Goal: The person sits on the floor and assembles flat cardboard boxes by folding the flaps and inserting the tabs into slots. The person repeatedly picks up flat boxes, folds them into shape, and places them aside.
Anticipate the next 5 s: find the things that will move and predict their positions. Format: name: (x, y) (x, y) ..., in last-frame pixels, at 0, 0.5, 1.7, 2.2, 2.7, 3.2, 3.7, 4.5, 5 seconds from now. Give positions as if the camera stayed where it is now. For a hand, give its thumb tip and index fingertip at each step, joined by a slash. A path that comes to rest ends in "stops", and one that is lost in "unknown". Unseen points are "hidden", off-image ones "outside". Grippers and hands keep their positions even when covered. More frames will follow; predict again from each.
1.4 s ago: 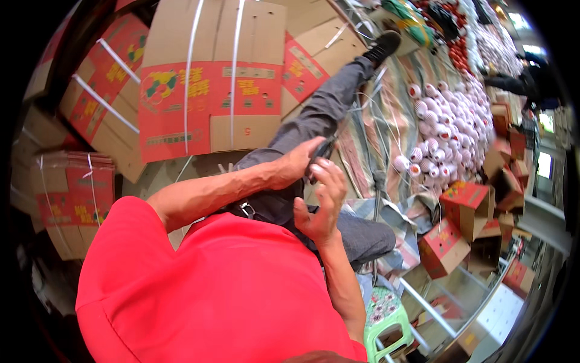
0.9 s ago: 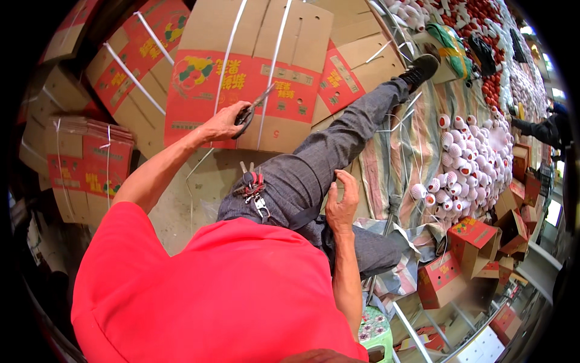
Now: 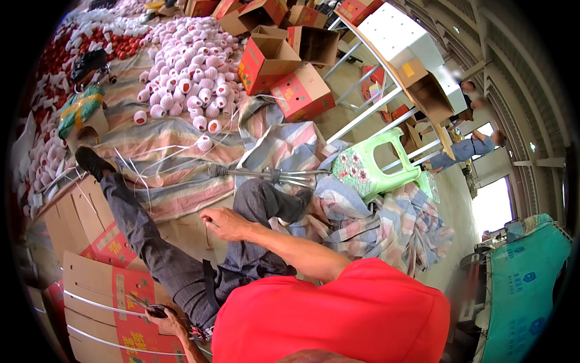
black-handled scissors: (150, 308) (150, 307) (150, 306) (153, 305) (157, 306) (145, 312) (146, 299) (150, 329) (137, 309)
left hand: (162, 309)/(145, 308) (164, 308)/(146, 306) (164, 309)/(147, 305) (168, 308)/(150, 304) (170, 309)/(150, 306) (154, 308)/(145, 314) (155, 295)/(144, 293) (165, 338)/(151, 334) (145, 313)/(134, 309)
right hand: (208, 224)/(205, 218) (269, 143)/(283, 130) (364, 128)/(359, 133) (348, 122)/(344, 128) (338, 118)/(337, 125) (282, 136)/(291, 126) (168, 166)/(166, 156) (153, 313)/(150, 308) (155, 310)/(155, 309)

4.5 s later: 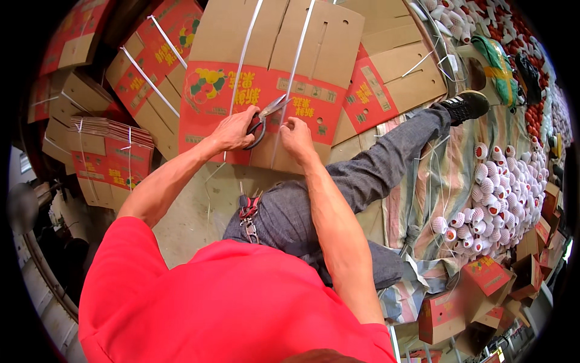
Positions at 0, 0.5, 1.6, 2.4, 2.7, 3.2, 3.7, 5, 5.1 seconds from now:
black-handled scissors: (263, 116) (290, 106) (210, 125) (231, 108) (308, 129) (260, 139) hidden (329, 279) (316, 278)
white plastic packing strap: (294, 71) (312, 74) (269, 84) (267, 85) (261, 97) (293, 72) (270, 76) stops
white plastic packing strap: (246, 44) (246, 44) (246, 44) (246, 50) (258, 36) (277, 15) stops
left hand: (250, 135)/(255, 115) (284, 117)/(290, 101) (205, 137)/(204, 126) (223, 114)/(224, 107) (295, 132)/(308, 119) (270, 145)/(273, 129) (220, 199)/(223, 189) (231, 184)/(236, 184) (231, 187)/(234, 187)
right hand: (282, 126)/(287, 119) (285, 128)/(285, 124) (331, 120)/(333, 117) (328, 121)/(330, 117) (313, 125)/(313, 121) (284, 154)/(282, 147) (289, 162)/(293, 151) (333, 289)/(336, 284) (320, 284)/(321, 278)

